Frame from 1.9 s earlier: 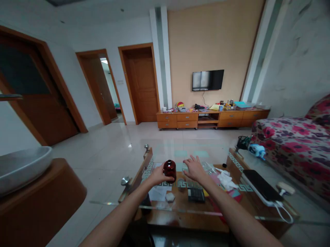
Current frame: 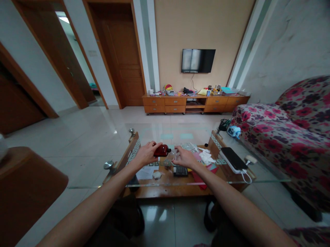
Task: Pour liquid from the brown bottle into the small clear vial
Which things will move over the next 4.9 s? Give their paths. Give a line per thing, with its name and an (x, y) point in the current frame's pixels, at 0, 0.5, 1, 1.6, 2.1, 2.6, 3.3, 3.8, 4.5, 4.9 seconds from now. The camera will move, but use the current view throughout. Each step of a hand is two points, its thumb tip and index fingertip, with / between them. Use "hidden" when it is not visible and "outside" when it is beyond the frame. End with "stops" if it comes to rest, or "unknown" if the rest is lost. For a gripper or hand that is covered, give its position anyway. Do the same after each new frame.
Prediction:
left hand: (157, 158)/(163, 144) (155, 155)/(162, 143) (154, 153)/(163, 142) (154, 151)/(163, 141) (153, 151)/(163, 141) (154, 151)/(163, 141) (154, 150)/(163, 141) stops

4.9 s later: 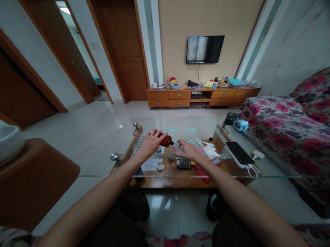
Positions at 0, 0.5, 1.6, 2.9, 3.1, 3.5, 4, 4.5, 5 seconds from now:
brown bottle: (163, 139) (164, 139) (167, 140) (171, 139) (173, 139) (175, 139) stops
small clear vial: (177, 147) (177, 147) (180, 148) (182, 150) stops
left hand: (159, 141)/(168, 134) (159, 141)/(168, 134) (163, 141)/(172, 135) (168, 140)/(177, 135) (171, 141)/(179, 136) stops
right hand: (176, 154)/(178, 142) (176, 154)/(178, 142) (178, 155)/(179, 143) (180, 157)/(181, 144) stops

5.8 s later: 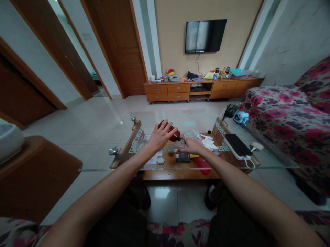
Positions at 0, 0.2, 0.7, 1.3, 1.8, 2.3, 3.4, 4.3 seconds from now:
brown bottle: (171, 132) (171, 132) (172, 131) (175, 131) (175, 131) (176, 128) (180, 129) hidden
left hand: (169, 134)/(178, 129) (170, 135)/(179, 130) (171, 135)/(180, 130) (175, 136)/(183, 131) (173, 135)/(183, 132) (176, 135)/(186, 133) (180, 136)/(190, 136) unknown

